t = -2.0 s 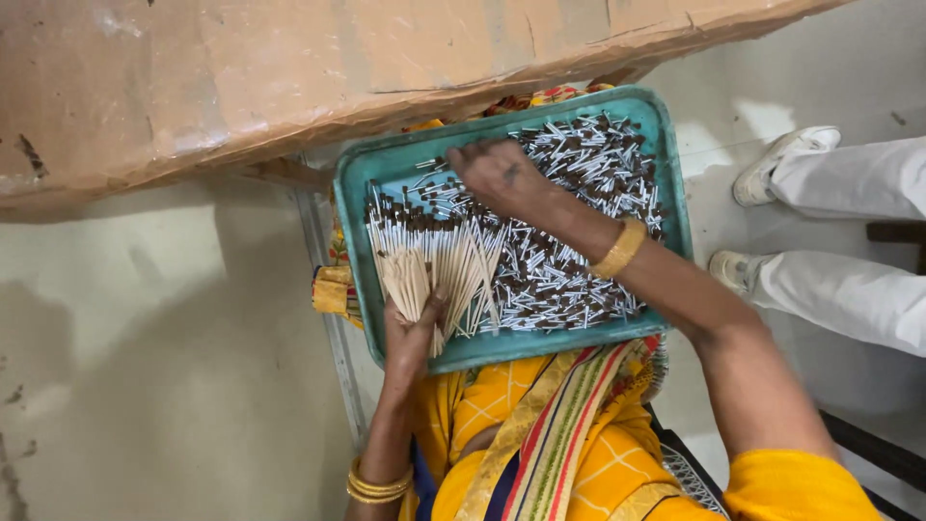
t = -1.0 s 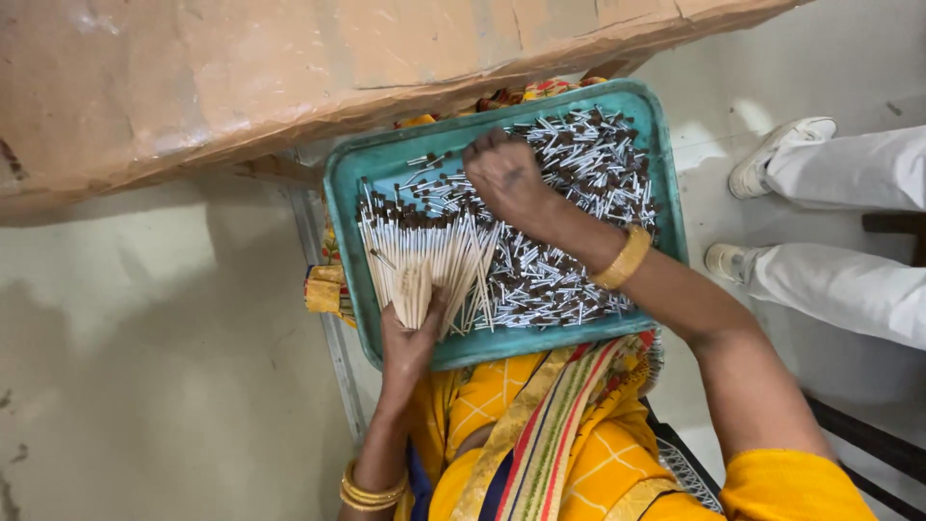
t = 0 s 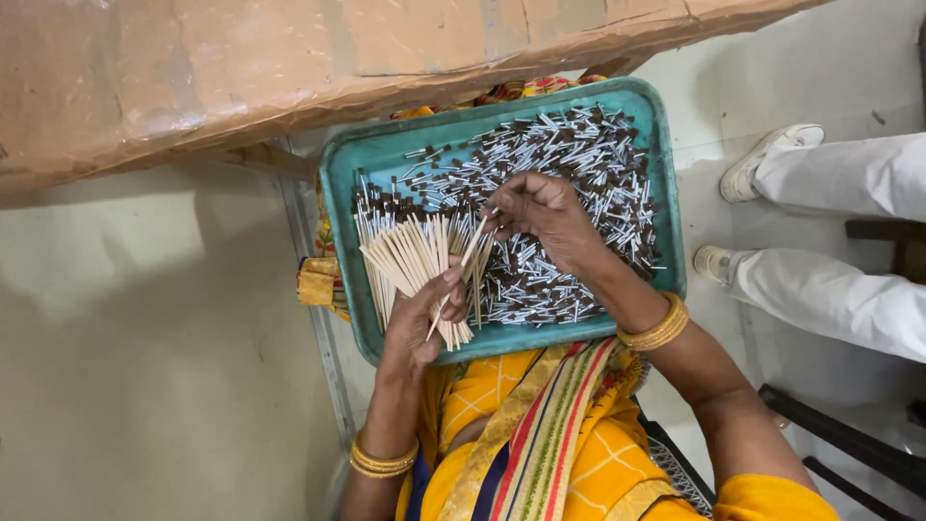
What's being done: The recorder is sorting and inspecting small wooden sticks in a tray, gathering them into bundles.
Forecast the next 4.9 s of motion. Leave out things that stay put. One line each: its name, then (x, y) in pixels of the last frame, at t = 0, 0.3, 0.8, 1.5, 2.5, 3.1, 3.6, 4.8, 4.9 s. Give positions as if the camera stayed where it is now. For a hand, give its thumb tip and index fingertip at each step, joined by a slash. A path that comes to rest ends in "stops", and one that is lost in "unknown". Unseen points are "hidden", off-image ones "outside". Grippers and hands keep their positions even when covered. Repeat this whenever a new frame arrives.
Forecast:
bundle of wooden sticks: (421, 272) (429, 272) (427, 271) (409, 288) (439, 269) (430, 286) (404, 284) (437, 262) (458, 269)
left hand: (453, 276)/(457, 261) (456, 276)/(463, 267) (459, 274)/(462, 265) (436, 291)/(439, 282) (472, 272)/(477, 262) (445, 290)/(442, 271) (430, 285)/(431, 287) (485, 268)/(483, 254) (487, 273)/(482, 252)
right hand: (504, 197)/(493, 202) (505, 206)/(501, 212) (501, 212)/(502, 220) (477, 186)/(464, 171) (524, 204)/(521, 208) (474, 178)/(462, 175) (457, 175)/(450, 165) (513, 199)/(520, 201) (511, 201)/(520, 203)

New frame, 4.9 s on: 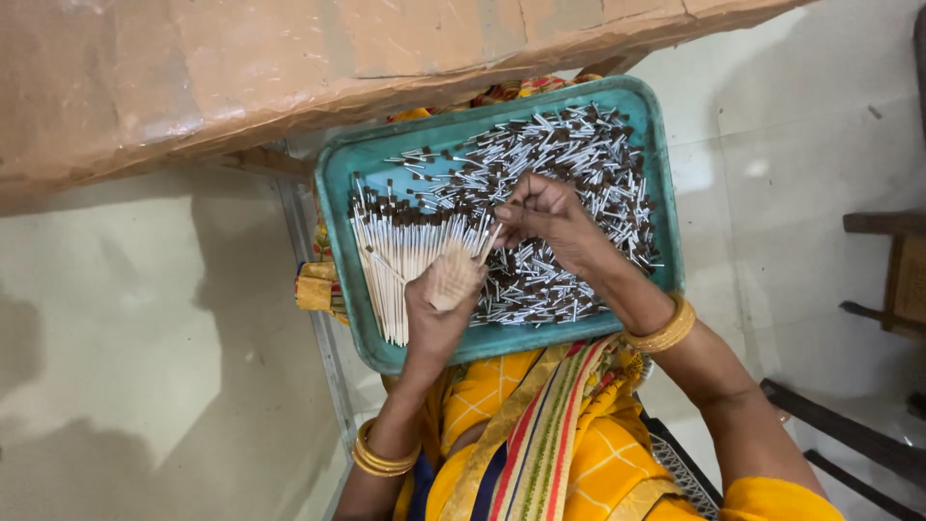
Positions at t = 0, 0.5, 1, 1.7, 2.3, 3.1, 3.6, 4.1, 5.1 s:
bundle of wooden sticks: (453, 278) (474, 302) (396, 292) (418, 280) (469, 299) (416, 280) (449, 289) (392, 293) (414, 282)
left hand: (481, 282)/(476, 261) (474, 298)/(470, 269) (427, 297)/(428, 289) (452, 285)/(458, 267) (477, 295)/(464, 273) (454, 285)/(458, 278) (469, 293)/(465, 274) (421, 294)/(425, 288) (456, 285)/(454, 273)
right hand: (504, 210)/(512, 212) (490, 221)/(496, 224) (448, 180)/(446, 175) (498, 209)/(496, 207) (490, 220)/(497, 221) (492, 198)/(490, 204) (490, 222)/(488, 231) (465, 170)/(470, 168) (491, 217)/(489, 225)

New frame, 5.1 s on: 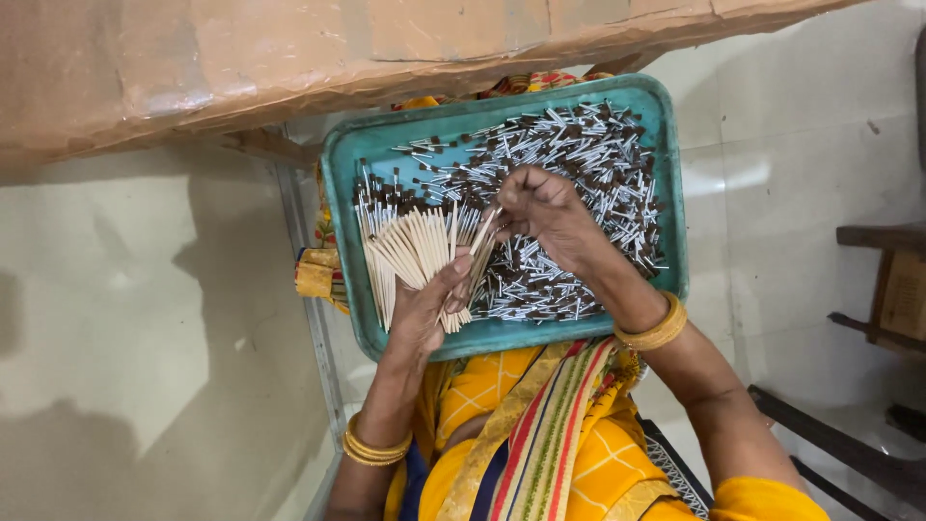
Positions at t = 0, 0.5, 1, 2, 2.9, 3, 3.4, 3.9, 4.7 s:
bundle of wooden sticks: (422, 259) (425, 260) (412, 285) (433, 270) (406, 272) (409, 269) (432, 260) (468, 288) (418, 263)
left hand: (466, 264)/(464, 251) (465, 268)/(465, 257) (438, 289)/(439, 278) (471, 272)/(469, 261) (433, 278)/(436, 264) (441, 272)/(445, 268) (468, 268)/(474, 257) (475, 288)/(466, 266) (454, 266)/(462, 249)
right hand: (506, 196)/(503, 204) (499, 210)/(500, 217) (470, 157)/(467, 145) (503, 209)/(504, 216) (524, 162)/(515, 149) (524, 161)/(520, 152) (518, 192)/(514, 197) (494, 208)/(491, 217) (494, 186)/(492, 184)

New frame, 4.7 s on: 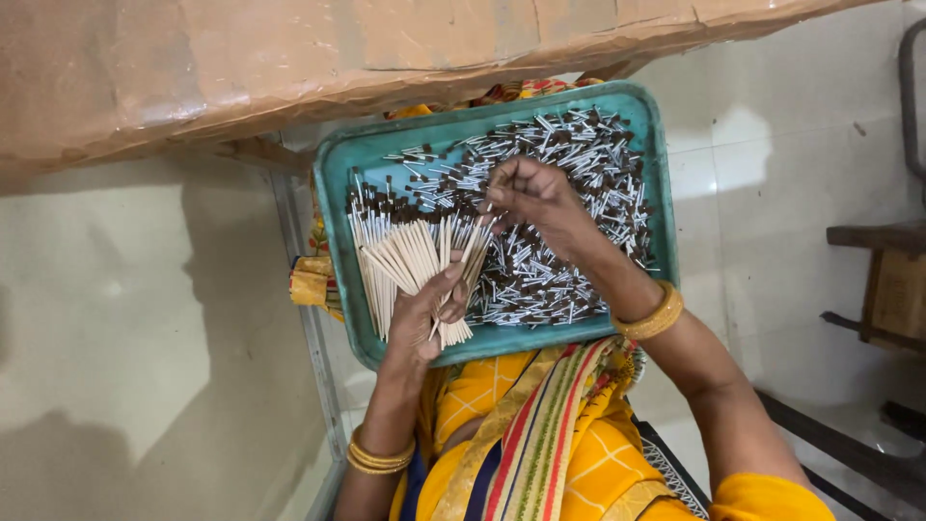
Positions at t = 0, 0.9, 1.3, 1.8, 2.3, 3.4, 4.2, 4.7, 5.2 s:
bundle of wooden sticks: (418, 269) (400, 287) (420, 271) (477, 295) (403, 284) (435, 298) (428, 264) (477, 286) (413, 273)
left hand: (454, 272)/(462, 255) (430, 289)/(433, 284) (461, 276)/(459, 262) (479, 286)/(471, 264) (433, 295)/(415, 268) (446, 307)/(449, 278) (466, 270)/(473, 254) (485, 281)/(481, 259) (448, 278)/(451, 266)
right hand: (494, 193)/(491, 191) (450, 168)/(448, 164) (499, 195)/(496, 201) (491, 218)/(492, 226) (477, 159)/(476, 154) (490, 221)/(489, 219) (516, 196)/(512, 192) (515, 216)/(511, 220) (528, 199)/(526, 183)

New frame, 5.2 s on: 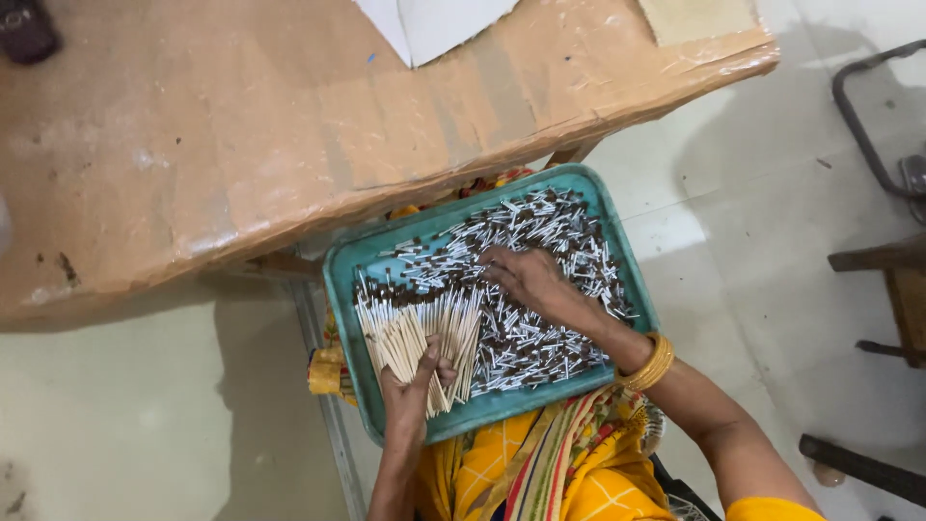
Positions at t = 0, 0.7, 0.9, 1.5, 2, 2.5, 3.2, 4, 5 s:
bundle of wooden sticks: (404, 349) (424, 336) (427, 336) (461, 349) (421, 350) (405, 342) stops
left hand: (433, 348)/(437, 338) (457, 339)/(460, 331) (459, 340)/(464, 330) (470, 353)/(470, 335) (433, 362)/(431, 345) (437, 345)/(433, 335) (442, 340)/(438, 340) (433, 341)/(433, 343) (440, 339)/(440, 345)
right hand: (488, 271)/(485, 258) (491, 269)/(487, 274) (495, 265)/(493, 269) (487, 286)/(488, 292) (456, 263)/(461, 261) (473, 273)/(476, 262) (481, 279)/(483, 268) (474, 288)/(475, 274) (463, 317)/(460, 303)

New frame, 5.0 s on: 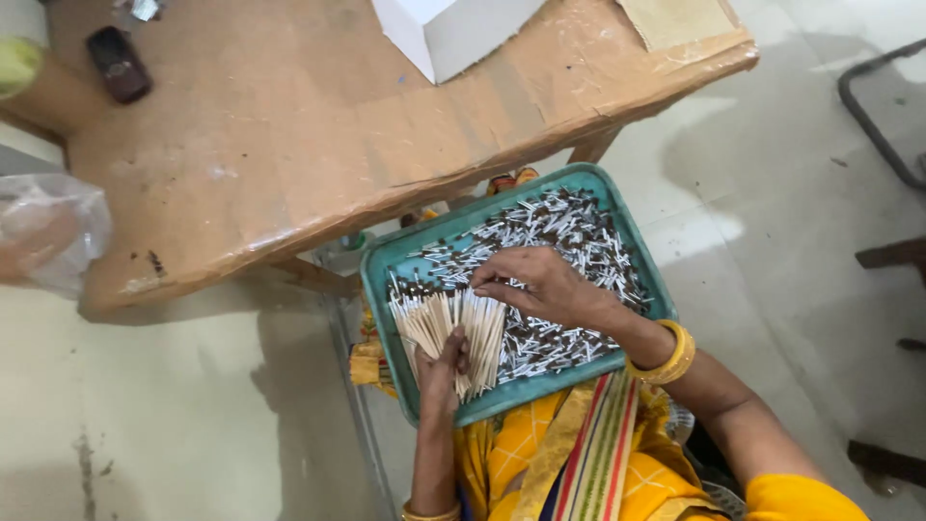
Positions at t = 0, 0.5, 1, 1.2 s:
left hand: (459, 330)/(460, 335) (462, 331)/(463, 332) (458, 334)/(454, 335) (444, 332)/(441, 330)
right hand: (480, 294)/(476, 282) (486, 311)/(480, 293) (628, 390)/(608, 363) (686, 471)/(687, 407)

